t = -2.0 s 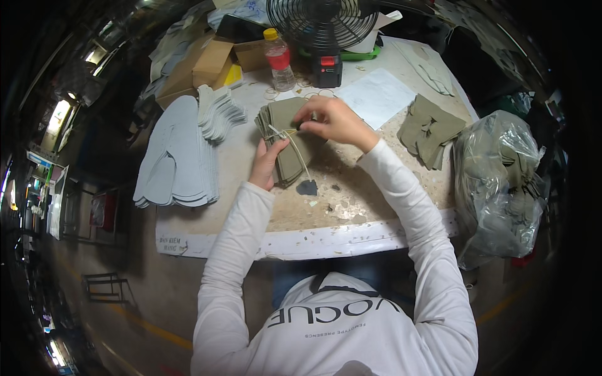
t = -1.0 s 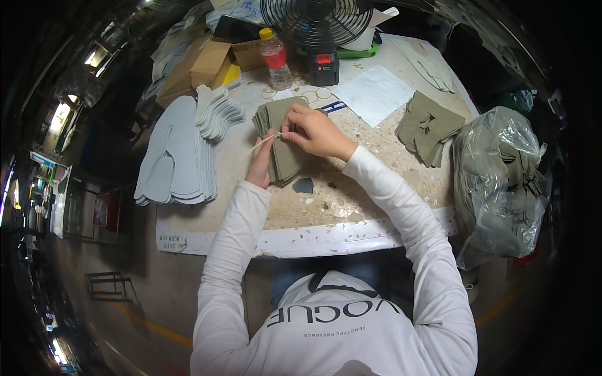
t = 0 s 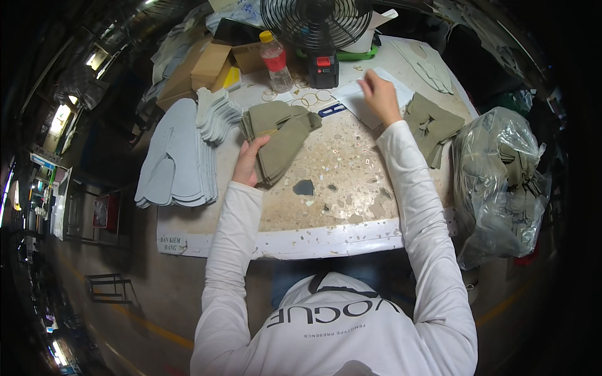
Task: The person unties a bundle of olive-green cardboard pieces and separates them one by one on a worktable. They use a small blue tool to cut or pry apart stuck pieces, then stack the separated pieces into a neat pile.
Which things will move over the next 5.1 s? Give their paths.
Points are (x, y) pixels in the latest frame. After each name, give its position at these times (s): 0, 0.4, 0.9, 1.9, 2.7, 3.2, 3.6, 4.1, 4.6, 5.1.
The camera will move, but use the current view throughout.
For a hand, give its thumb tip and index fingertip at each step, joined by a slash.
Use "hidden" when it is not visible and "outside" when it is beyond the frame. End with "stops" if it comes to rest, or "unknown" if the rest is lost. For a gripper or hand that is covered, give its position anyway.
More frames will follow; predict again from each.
stack of short olive notched pieces: (279, 139) (275, 137) (260, 130) (259, 137) (287, 148) (291, 151) (305, 162) (297, 160) (259, 139) (279, 139)
stack of long olive forked pieces: hidden hidden hidden (232, 117) (237, 146) stops
thin pale tying string: (348, 96) (385, 97) (379, 98) stops
yellow rubber band: (266, 133) (262, 131) (260, 130) (257, 128) (280, 151) (285, 147) (314, 142) (329, 130) (329, 139) hidden
left hand: (265, 137)/(265, 130) (258, 135)/(264, 131) (235, 133)/(248, 119) (250, 132)/(274, 122) (303, 159)/(300, 136) (287, 153)/(293, 130) (307, 154)/(299, 132) (283, 151)/(302, 148) (241, 137)/(257, 125) (272, 139)/(278, 127)
right hand: (358, 80)/(365, 80) (392, 86)/(398, 86) (383, 81)/(387, 82) (275, 160)/(267, 133) (284, 150)/(282, 148) (320, 99)/(328, 111) (308, 125)/(300, 128) (327, 93)/(325, 100) (329, 129)/(323, 127) (285, 148)/(289, 117)

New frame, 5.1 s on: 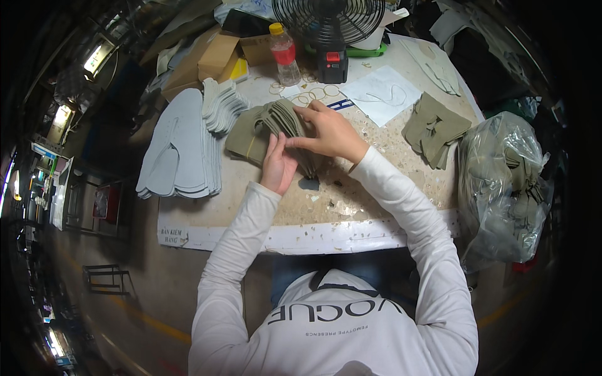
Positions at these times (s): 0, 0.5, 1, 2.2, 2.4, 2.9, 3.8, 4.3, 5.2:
stack of short olive notched pieces: (290, 132) (292, 137) (310, 115) (312, 110) stops
second stack of short olive notched pieces: hidden hidden (290, 139) (286, 129) (337, 94) (350, 108) stops
stack of long olive forked pieces: (246, 136) (246, 136) (246, 136) (246, 136) (246, 136) (261, 140) (264, 136) (276, 138) (289, 159)
yellow rubber band: (250, 147) (250, 147) (250, 147) hidden hidden (252, 143) (266, 129) (267, 146) (306, 137)
left hand: (279, 132)/(284, 121) (285, 135)/(285, 121) (279, 131)/(281, 119) (269, 125)/(270, 109) (264, 123)/(261, 102) (242, 134)/(222, 128) (283, 141)/(268, 119) (280, 155)/(255, 118) (277, 169)/(281, 145)
right hand: (291, 142)/(297, 110) (304, 141)/(296, 114) (320, 119)/(308, 95) (317, 136)/(305, 114) (359, 102)/(353, 85) (365, 113)/(358, 99) (281, 134)/(275, 121) (277, 148)/(281, 140) (301, 114)/(302, 120)

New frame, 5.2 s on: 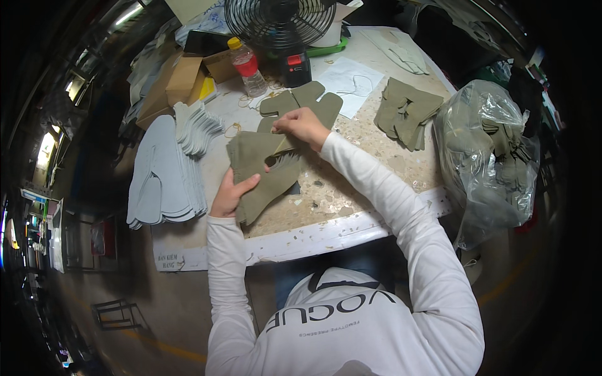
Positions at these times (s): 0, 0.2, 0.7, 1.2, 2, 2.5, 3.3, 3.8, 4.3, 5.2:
stack of long olive forked pieces: (261, 169) (244, 160) (228, 161) (249, 164) (245, 162) (255, 154) (281, 158) (252, 191) (249, 181) (249, 181)
second stack of long olive forked pieces: hidden hidden hidden hidden hidden (240, 165) (186, 246) (168, 274) (294, 148) (294, 151)
left hand: (257, 179)/(257, 155) (219, 165)/(230, 153) (197, 160)/(216, 141) (223, 157)/(238, 141) (230, 157)/(238, 145) (231, 158)/(241, 144) (164, 250)/(171, 220) (150, 285)/(145, 254) (268, 153)/(272, 130) (256, 208)/(257, 195)
right hand: (272, 122)/(274, 128) (288, 109)/(292, 111) (284, 98)/(284, 89) (252, 165)/(240, 131) (256, 163)/(249, 142) (257, 164)/(246, 138) (274, 148)/(263, 123) (291, 193)/(281, 169) (345, 194)/(336, 181) (298, 200)/(284, 184)

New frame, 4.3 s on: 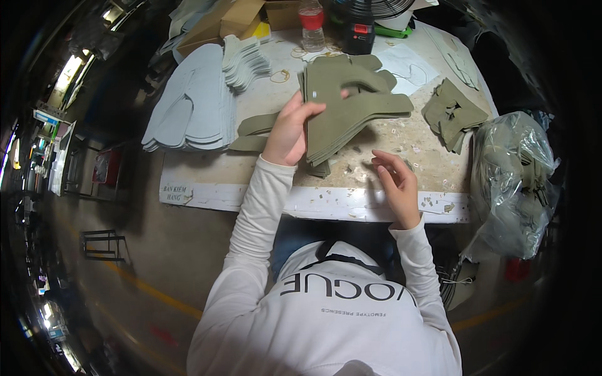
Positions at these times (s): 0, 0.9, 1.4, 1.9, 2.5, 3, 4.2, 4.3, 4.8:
long olive forked piece: hidden hidden hidden (253, 101) (260, 102) (264, 98) (334, 176) (331, 176) (326, 173)
long olive forked piece: hidden hidden hidden hidden hidden (343, 106) (397, 176) (395, 176) (390, 177)
left hand: (321, 102)/(327, 84) (286, 157)/(291, 144) (298, 161)/(299, 148) (248, 102)/(244, 96) (246, 94)/(242, 90) (251, 95)/(251, 87) (355, 226)/(369, 211) stops
right hand: (379, 169)/(374, 153) (331, 162)/(322, 141) (326, 156)/(322, 142) (327, 156)/(324, 144) (329, 153)/(326, 147) (352, 108)/(354, 102) (386, 224)/(376, 208) (385, 225)/(376, 208) (380, 230)/(379, 218)

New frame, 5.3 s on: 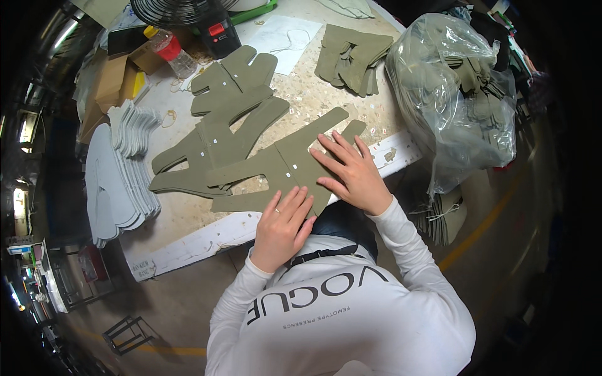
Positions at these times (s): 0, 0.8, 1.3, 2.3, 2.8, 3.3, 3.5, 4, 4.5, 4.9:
long olive forked piece: (312, 150) (318, 154) (315, 163) stops
short olive notched piece: hidden hidden hidden hidden (284, 47) (289, 52) (290, 52) (316, 81) (316, 141) (310, 158)
short olive notched piece: hidden hidden hidden hidden hidden hidden hidden (149, 113) (237, 170) (272, 182)
left hand: (312, 221)/(312, 198) (325, 210)/(313, 171) (242, 184)/(233, 159) (208, 98)/(201, 88) (200, 103)/(187, 98) (191, 103)/(186, 99) (193, 106)/(188, 102) (132, 114)/(129, 107) (231, 193)/(214, 168) (278, 205)/(270, 184)
right hand: (323, 180)/(316, 152) (338, 130)/(337, 105) (316, 145)/(303, 123) (260, 67)/(255, 53) (285, 32)/(277, 29) (292, 36)/(284, 33) (293, 37)/(285, 33) (322, 62)/(312, 53) (338, 152)/(329, 129) (336, 174)/(330, 151)

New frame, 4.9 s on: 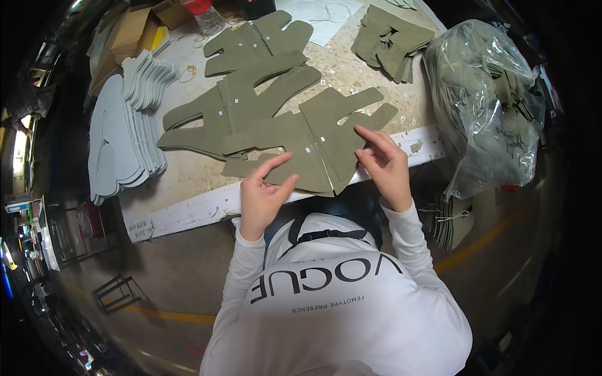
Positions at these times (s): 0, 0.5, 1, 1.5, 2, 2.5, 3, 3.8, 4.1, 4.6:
long olive forked piece: (263, 150) (272, 154) (276, 154) (247, 146) hidden hidden hidden hidden hidden hidden
long olive forked piece: (362, 118) (344, 135) (345, 130) (302, 157) (242, 173) (262, 169) (253, 174) (266, 177) (260, 183) hidden
short olive notched piece: (334, 134) (335, 146) (335, 139) (295, 176) hidden hidden hidden hidden hidden hidden
short olive notched piece: (292, 152) (295, 158) (299, 158) (294, 159) (289, 159) (377, 139) (317, 156) (383, 136) (316, 135) (268, 163)
left hand: (294, 178)/(289, 154) (300, 182)/(297, 158) (275, 165)/(273, 148) (273, 172)/(279, 140) (224, 186)/(219, 159) (239, 182)/(237, 156) (228, 181)/(225, 163) (240, 192)/(236, 170) (239, 194)/(235, 172) (235, 190)/(227, 174)
right hand: (358, 155)/(356, 130) (358, 169)/(356, 142) (356, 172)/(348, 158) (360, 169)/(351, 153) (314, 155)/(317, 113) (393, 140)/(384, 98) (343, 157)/(326, 117) (401, 137)/(386, 106) (312, 161)/(282, 131) (244, 209)/(199, 183)

